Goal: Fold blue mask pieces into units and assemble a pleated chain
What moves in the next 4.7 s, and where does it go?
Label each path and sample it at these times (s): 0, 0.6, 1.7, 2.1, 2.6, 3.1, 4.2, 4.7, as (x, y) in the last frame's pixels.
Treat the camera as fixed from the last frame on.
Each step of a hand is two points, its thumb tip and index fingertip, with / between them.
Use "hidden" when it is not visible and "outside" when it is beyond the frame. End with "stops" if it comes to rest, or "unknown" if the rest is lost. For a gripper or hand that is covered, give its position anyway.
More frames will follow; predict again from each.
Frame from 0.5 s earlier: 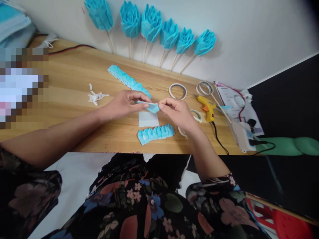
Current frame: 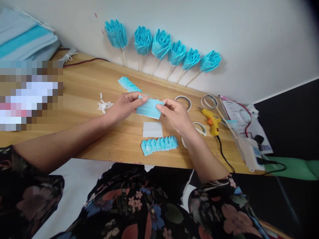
blue and white mask piece: (150, 108) (149, 112) (147, 102) (147, 103) (147, 105) (150, 101) stops
left hand: (147, 97)/(144, 105) (141, 89)/(152, 97) (148, 102)/(152, 104) (149, 98)/(153, 107) (152, 109)/(153, 102) (150, 102)/(151, 92) (151, 103)/(147, 110) (151, 105)/(148, 110)
right hand: (155, 105)/(157, 109) (159, 105)/(154, 106) (155, 108)/(155, 108) (156, 107)/(157, 111) (153, 109)/(156, 98) (152, 110)/(153, 95) (155, 111)/(150, 110) (155, 111)/(149, 109)

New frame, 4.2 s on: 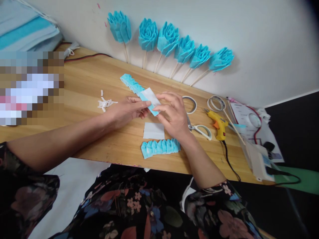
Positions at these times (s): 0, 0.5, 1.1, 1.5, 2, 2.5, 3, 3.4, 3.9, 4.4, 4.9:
blue and white mask piece: (150, 100) (151, 100) (151, 101) (153, 101) (156, 101) (157, 103) (155, 114) (152, 115) stops
left hand: (154, 103)/(149, 109) (154, 105)/(150, 110) (154, 108)/(149, 114) (156, 110)/(152, 115) (153, 106)/(148, 111) (155, 106)/(150, 114) (156, 113)/(149, 122) (155, 110)/(148, 117) (158, 106)/(146, 116) (153, 106)/(145, 116) (153, 108)/(150, 116)
right hand: (157, 111)/(152, 109) (158, 111)/(152, 109) (155, 109)/(156, 109) (157, 108)/(158, 98) (155, 109)/(154, 101) (154, 109)/(156, 109) (157, 108)/(157, 107) (159, 110)/(153, 111) (158, 111)/(152, 111) (154, 108)/(157, 116) (151, 112)/(155, 119)

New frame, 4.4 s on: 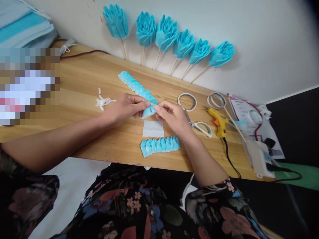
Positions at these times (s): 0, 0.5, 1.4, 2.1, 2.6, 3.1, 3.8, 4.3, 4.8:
blue and white mask piece: (149, 110) (151, 110) (156, 106) (152, 103) (153, 103) (153, 104) (155, 103) (152, 104) (151, 100)
left hand: (151, 104)/(144, 114) (152, 106)/(149, 114) (153, 103)/(149, 114) (151, 104)/(148, 111) (152, 104)/(148, 112) (153, 105)/(148, 113) (150, 102)/(147, 108) stops
right hand: (153, 106)/(156, 114) (150, 110)/(154, 117) (154, 105)/(164, 113) (155, 107)/(158, 109) (156, 106)/(158, 111) (157, 102)/(157, 104) (159, 103)/(162, 111) (161, 103)/(159, 101) (153, 108)/(152, 108)

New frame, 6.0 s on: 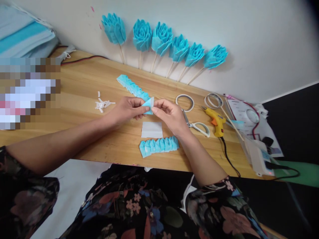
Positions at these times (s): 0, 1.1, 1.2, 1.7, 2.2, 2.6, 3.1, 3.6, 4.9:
blue and white mask piece: (149, 105) (149, 111) (150, 111) (149, 109) stops
right hand: (149, 110)/(151, 108) (155, 108)/(146, 110) (155, 108)/(146, 110) (158, 102)/(150, 104) (154, 103)/(155, 109) (151, 106)/(153, 107) (151, 105)/(155, 111) (152, 106)/(154, 111) (153, 109)/(155, 115)

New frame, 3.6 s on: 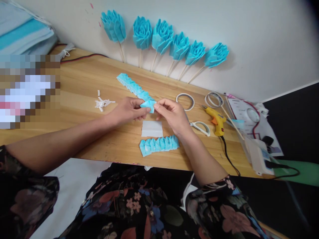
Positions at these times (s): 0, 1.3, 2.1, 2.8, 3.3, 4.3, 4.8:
right hand: (152, 104)/(154, 109) (154, 108)/(155, 114) (154, 106)/(151, 108) (156, 105)/(147, 105) (157, 100)/(152, 104) (151, 106)/(153, 109) (150, 109)/(155, 112)

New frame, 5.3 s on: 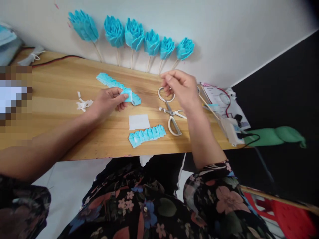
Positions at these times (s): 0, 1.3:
right hand: (162, 76)/(159, 82) (174, 99)/(174, 101)

